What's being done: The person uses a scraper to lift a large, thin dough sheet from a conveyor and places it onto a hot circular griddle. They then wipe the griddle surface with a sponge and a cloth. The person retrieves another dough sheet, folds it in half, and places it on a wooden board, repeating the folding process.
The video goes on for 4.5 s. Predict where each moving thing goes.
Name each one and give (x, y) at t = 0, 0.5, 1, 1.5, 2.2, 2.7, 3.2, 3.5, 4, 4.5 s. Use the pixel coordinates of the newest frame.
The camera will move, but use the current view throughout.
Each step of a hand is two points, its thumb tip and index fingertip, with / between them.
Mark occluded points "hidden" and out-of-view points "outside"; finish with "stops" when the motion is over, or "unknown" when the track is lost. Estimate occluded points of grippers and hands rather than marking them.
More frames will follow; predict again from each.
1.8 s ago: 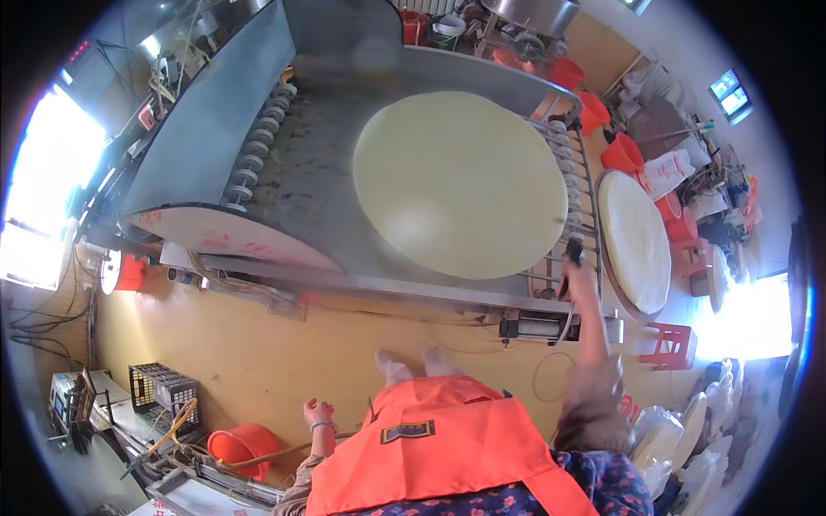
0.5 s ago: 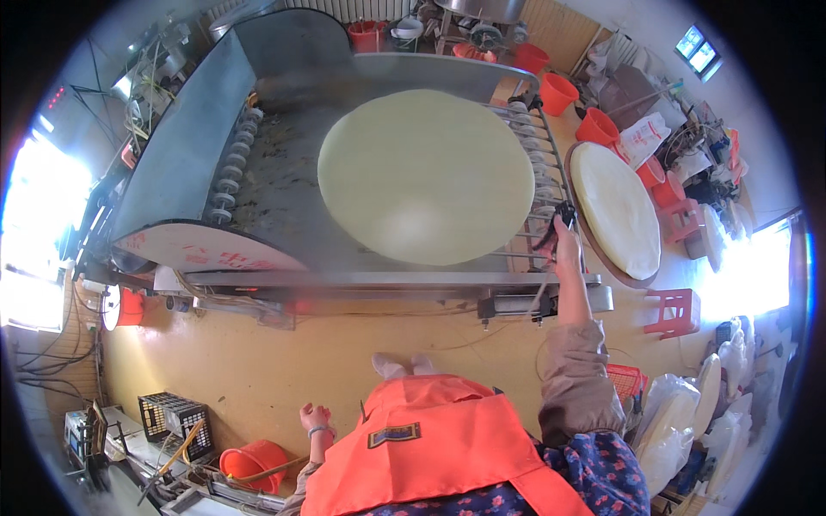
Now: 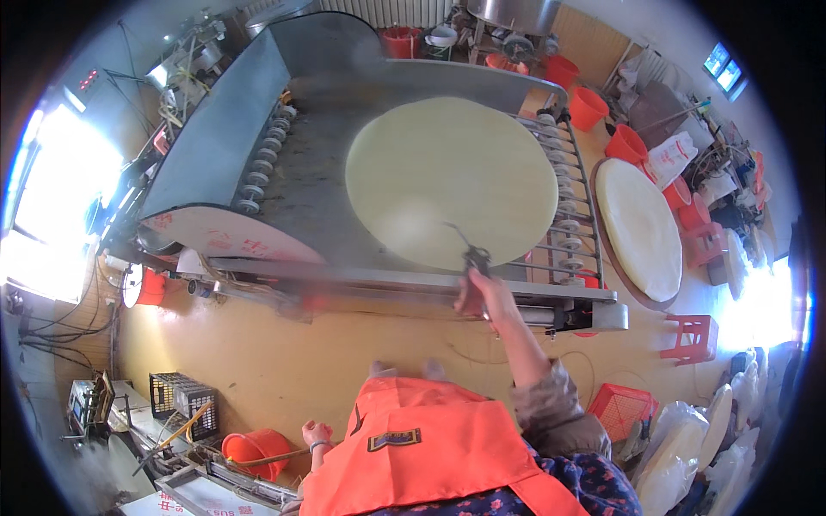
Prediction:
black spray gun with metal nozzle: (475, 262) (524, 208) (488, 277) (401, 259) (446, 287) (338, 238) (159, 188) (165, 190) (120, 228) (118, 232)
left hand: (321, 424)/(311, 420) (269, 401)/(261, 396) (250, 385)/(245, 380) (261, 392)/(256, 387) (267, 397)/(263, 390) (260, 386)/(256, 381) (258, 417)/(254, 413) (267, 439)/(263, 438) (251, 449)/(248, 449) (177, 419)/(177, 420)
right hand: (475, 268)/(465, 284) (533, 191)/(517, 194) (480, 269)/(469, 280) (394, 267)/(388, 280) (437, 299)/(432, 308) (312, 264)/(319, 249) (158, 206)/(170, 193) (161, 215)/(181, 195) (112, 243)/(115, 222) (146, 335)/(144, 328)

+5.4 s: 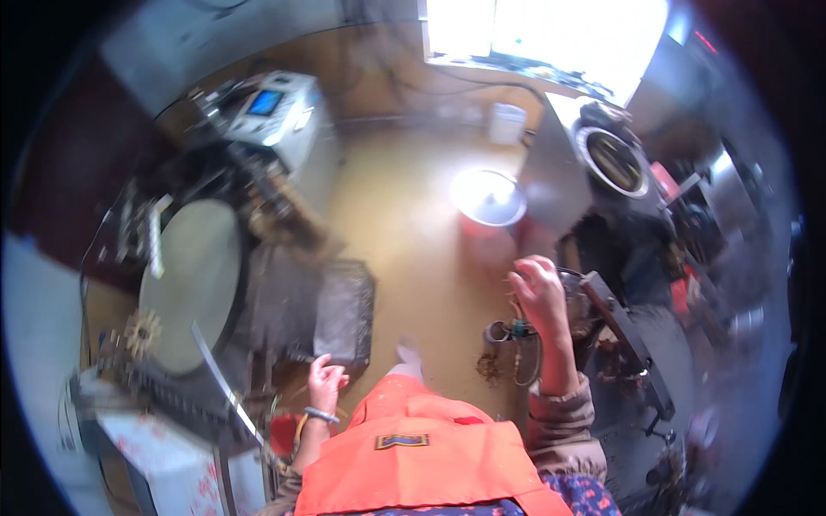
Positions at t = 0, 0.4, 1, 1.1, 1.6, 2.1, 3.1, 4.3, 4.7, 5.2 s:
yellow sponge pad with handle: (614, 161) (614, 161) (613, 177) (613, 177) (626, 175) (531, 70) (189, 170) (189, 188) (194, 239) (206, 246)
left hand: (341, 368)/(330, 355) (370, 245)/(364, 233) (382, 182)/(374, 177) (393, 174)/(385, 169) (415, 162)/(409, 158) (351, 157)/(341, 155) (385, 308)/(396, 324) (451, 194)/(463, 202) stops
right hand: (517, 278)/(522, 267) (608, 158)/(613, 156) (626, 173)/(630, 162) (630, 173)/(633, 166) (631, 166)/(633, 164) (470, 86)/(471, 88) (177, 154)/(178, 156) (175, 177)/(175, 179) (176, 223)/(178, 229) (192, 240)/(188, 242)

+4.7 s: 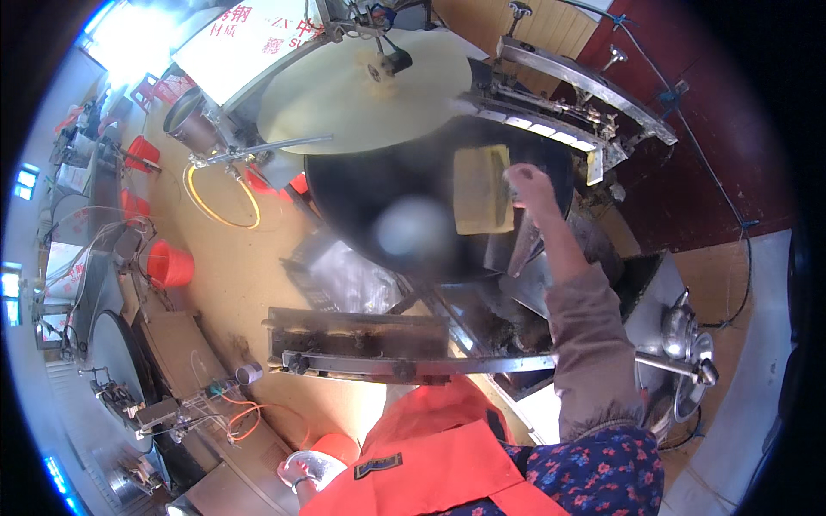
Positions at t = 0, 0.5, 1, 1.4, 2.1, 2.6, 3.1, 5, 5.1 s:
yellow sponge pad with handle: (484, 190) (494, 197) (503, 187) (514, 180) (527, 190) (528, 192) (529, 196) (485, 162) (423, 141)
right hand: (511, 171)/(509, 171) (503, 182)/(510, 175) (510, 174)/(518, 166) (521, 169)/(529, 160) (535, 179)/(543, 170) (537, 180)/(544, 173) (536, 184)/(544, 175) (503, 160)/(514, 168) (434, 137)/(449, 139)

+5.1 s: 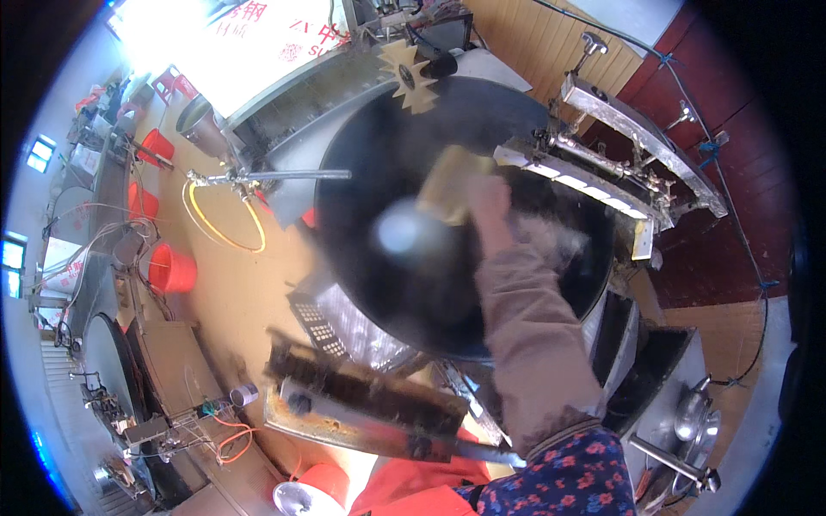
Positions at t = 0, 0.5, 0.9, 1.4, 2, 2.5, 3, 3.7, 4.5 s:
yellow sponge pad with handle: (454, 184) (544, 215) (456, 249) (511, 321) (423, 318) (313, 293) (171, 475) outside outside
left hand: (281, 500)/(271, 497) (283, 499)/(272, 495) (291, 508)/(279, 504) (304, 510)/(293, 507) (312, 511)/(300, 508) (313, 507)/(304, 504) outside outside outside
right hand: (467, 181)/(484, 185) (564, 214)/(572, 223) (474, 243)/(483, 240) (529, 316)/(546, 309) (442, 305)/(463, 294) (320, 267)/(343, 243) (139, 437)/(144, 420) outside outside

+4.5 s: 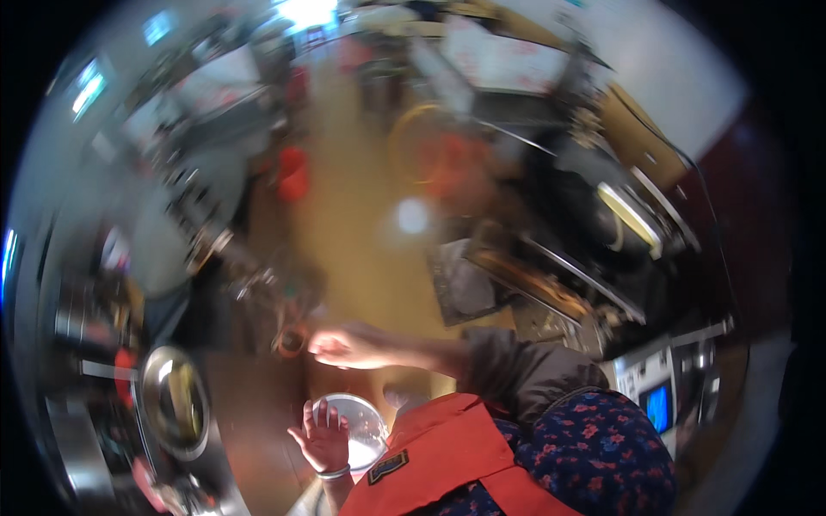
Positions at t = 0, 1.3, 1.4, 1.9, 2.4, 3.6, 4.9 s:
metal scraper with wooden handle: hidden (651, 372) (620, 358) (593, 327) (586, 330) (588, 339) (584, 342)
left hand: (290, 428)/(308, 404) (586, 306)/(617, 305) (587, 301)/(619, 302) (545, 303)/(579, 306) (523, 308)/(563, 334) (585, 336)/(586, 324) (543, 334)/(571, 326)
right hand: (319, 360)/(317, 350) (650, 403)/(655, 395) (631, 388)/(638, 377) (608, 353)/(614, 335) (604, 352)/(607, 335) (598, 355)/(603, 339) (590, 368)/(594, 350)

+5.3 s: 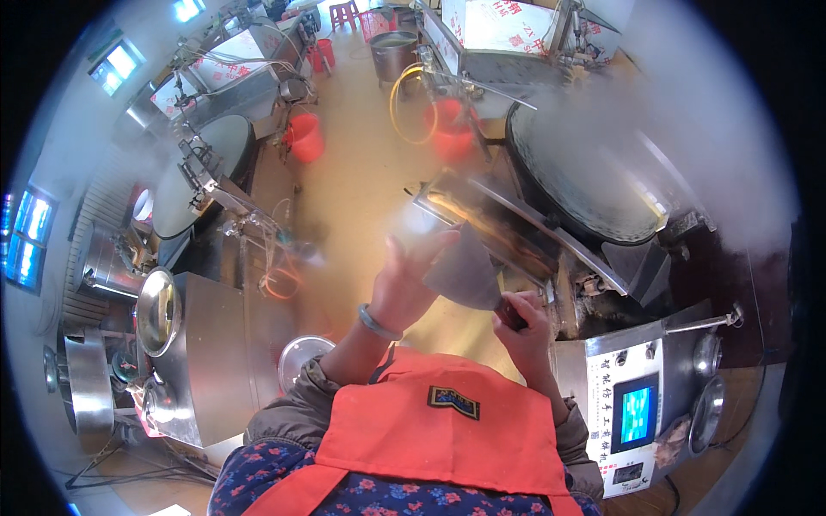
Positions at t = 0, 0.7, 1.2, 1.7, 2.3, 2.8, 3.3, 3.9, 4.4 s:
metal scraper with wooden handle: (470, 273) (483, 271) (500, 262) (503, 275) (502, 281) (526, 284) (676, 377) (669, 375) (669, 375)
crumpled brownish cloth: (672, 440) (672, 440) (672, 440) (672, 440) (672, 440) (672, 440) (672, 440) (668, 444) (644, 420)
left hand: (397, 249)/(457, 239) (436, 261)/(457, 226) (440, 255)/(452, 244) (446, 248)/(455, 253) (465, 273)/(472, 266) (440, 247)/(451, 252) (464, 309)/(467, 312) (466, 324)/(468, 325) (478, 320)/(478, 319)
right hand: (498, 321)/(501, 297) (499, 324)/(505, 300) (512, 320)/(521, 298) (525, 326)/(530, 302) (530, 329)/(534, 305) (544, 334)/(555, 316) (663, 397)/(670, 396) (662, 426)/(674, 432) (647, 440)/(645, 433)

